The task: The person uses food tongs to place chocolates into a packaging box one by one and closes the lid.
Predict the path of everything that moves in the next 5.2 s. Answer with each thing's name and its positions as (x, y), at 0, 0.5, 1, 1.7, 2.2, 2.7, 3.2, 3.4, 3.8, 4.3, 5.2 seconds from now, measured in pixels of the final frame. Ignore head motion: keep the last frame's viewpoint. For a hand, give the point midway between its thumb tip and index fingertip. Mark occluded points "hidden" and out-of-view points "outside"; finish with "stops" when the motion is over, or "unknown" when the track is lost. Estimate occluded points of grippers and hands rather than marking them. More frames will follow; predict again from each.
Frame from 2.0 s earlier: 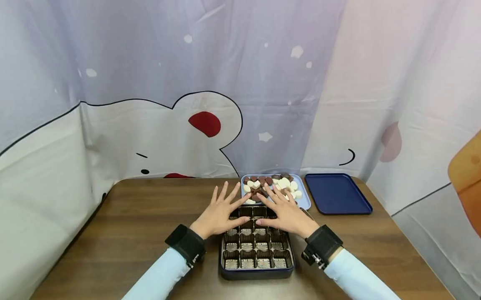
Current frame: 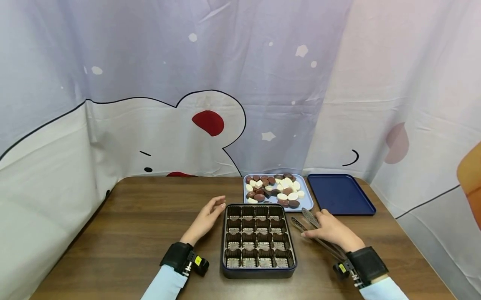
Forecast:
metal food tongs: (321, 236) (320, 236) (323, 221) (324, 194) (319, 197) (319, 198) (312, 188) (300, 186) (267, 193) (259, 196) (303, 180)
dark oval chocolate: (294, 203) (294, 203) (294, 203) (294, 203) (293, 203) (294, 203) (285, 193) (272, 193) (243, 206) (234, 217) (234, 217)
right hand: (310, 228) (311, 231) (314, 219) (314, 198) (310, 201) (310, 202) (300, 191) (289, 190) (257, 198) (248, 202) (289, 184)

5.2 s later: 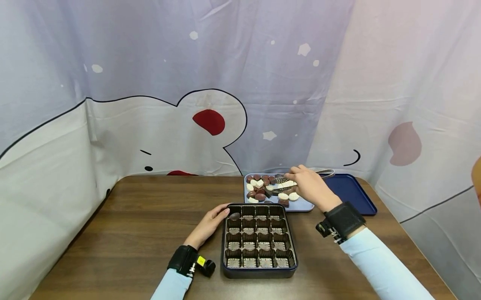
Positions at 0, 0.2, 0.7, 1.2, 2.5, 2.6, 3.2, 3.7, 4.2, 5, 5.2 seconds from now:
metal food tongs: (304, 179) (312, 185) (311, 194) (311, 195) (280, 193) (278, 195) (287, 188) (308, 184) (312, 190) (308, 188) (306, 183)
brown square chocolate: (284, 203) (284, 203) (284, 202) (284, 201) (254, 205) (252, 206) (248, 215) stops
right hand: (289, 184) (300, 189) (301, 200) (301, 199) (271, 200) (269, 201) (274, 193) (295, 187) (299, 195) (298, 191) (296, 186)

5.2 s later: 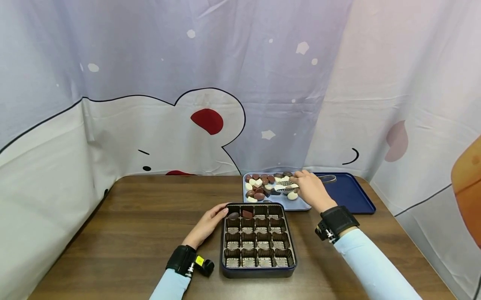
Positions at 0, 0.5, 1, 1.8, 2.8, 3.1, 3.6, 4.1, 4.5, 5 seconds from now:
metal food tongs: (305, 182) (288, 190) (284, 199) (312, 181) (318, 190) (319, 191) (316, 184) (305, 189) (298, 199) (304, 194)
white oval chocolate: (280, 187) (261, 201) (260, 211) (260, 216) stops
white oval chocolate: (292, 196) (292, 196) (292, 196) (292, 196) (294, 195) (295, 194) (288, 187) (278, 197) (273, 210) (274, 216)
right hand: (295, 185) (278, 195) (275, 203) (298, 185) (308, 193) (309, 194) (302, 186) (293, 194) (290, 205) (291, 199)

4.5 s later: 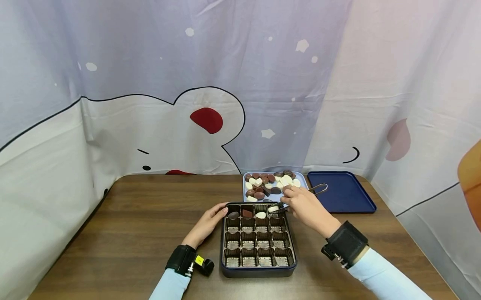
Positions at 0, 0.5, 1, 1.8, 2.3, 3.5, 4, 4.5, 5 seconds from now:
metal food tongs: (298, 198) (304, 193) (326, 181) (324, 196) (321, 188) (258, 212) (262, 205) (299, 180) (308, 189)
white chocolate piece: (300, 191) (300, 191) (300, 191) (300, 191) (293, 185) (232, 222) (233, 230) stops
right hand: (290, 204) (291, 198) (311, 182) (314, 194) (307, 186) (247, 218) (252, 207) (286, 180) (296, 189)

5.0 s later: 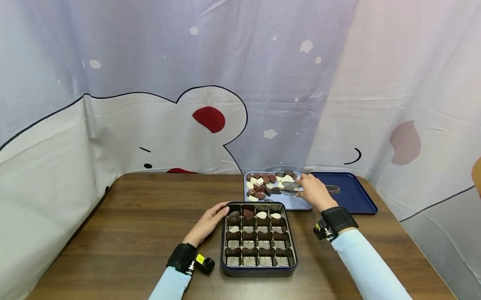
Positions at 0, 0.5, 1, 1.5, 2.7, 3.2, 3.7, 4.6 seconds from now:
metal food tongs: (310, 189) (302, 189) (306, 184) (288, 184) (283, 196) (302, 182) (318, 193) (312, 191)
dark oval chocolate: (277, 191) (278, 191) (279, 187) (259, 191) (248, 227) stops
right hand: (298, 189) (292, 192) (296, 185) (275, 188) (268, 202) (289, 184) (306, 191) (302, 192)

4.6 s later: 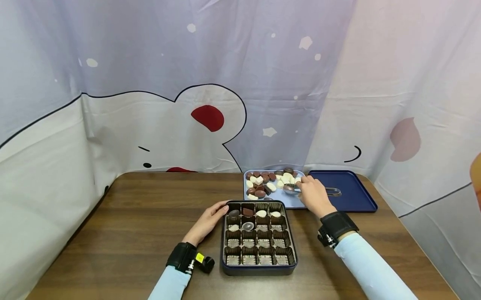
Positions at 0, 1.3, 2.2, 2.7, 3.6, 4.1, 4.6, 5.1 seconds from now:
metal food tongs: (312, 189) (291, 213) (316, 189) (323, 193) (321, 192) (321, 193) (314, 208) (313, 216)
brown milk chocolate: (288, 187) (263, 221) (262, 227) stops
white oval chocolate: (298, 181) (298, 181) (298, 181) (298, 181) (299, 180) (292, 181) (278, 207) (277, 225)
right hand: (302, 191) (279, 218) (299, 186) (317, 190) (315, 189) (307, 188) (299, 208) (304, 224)

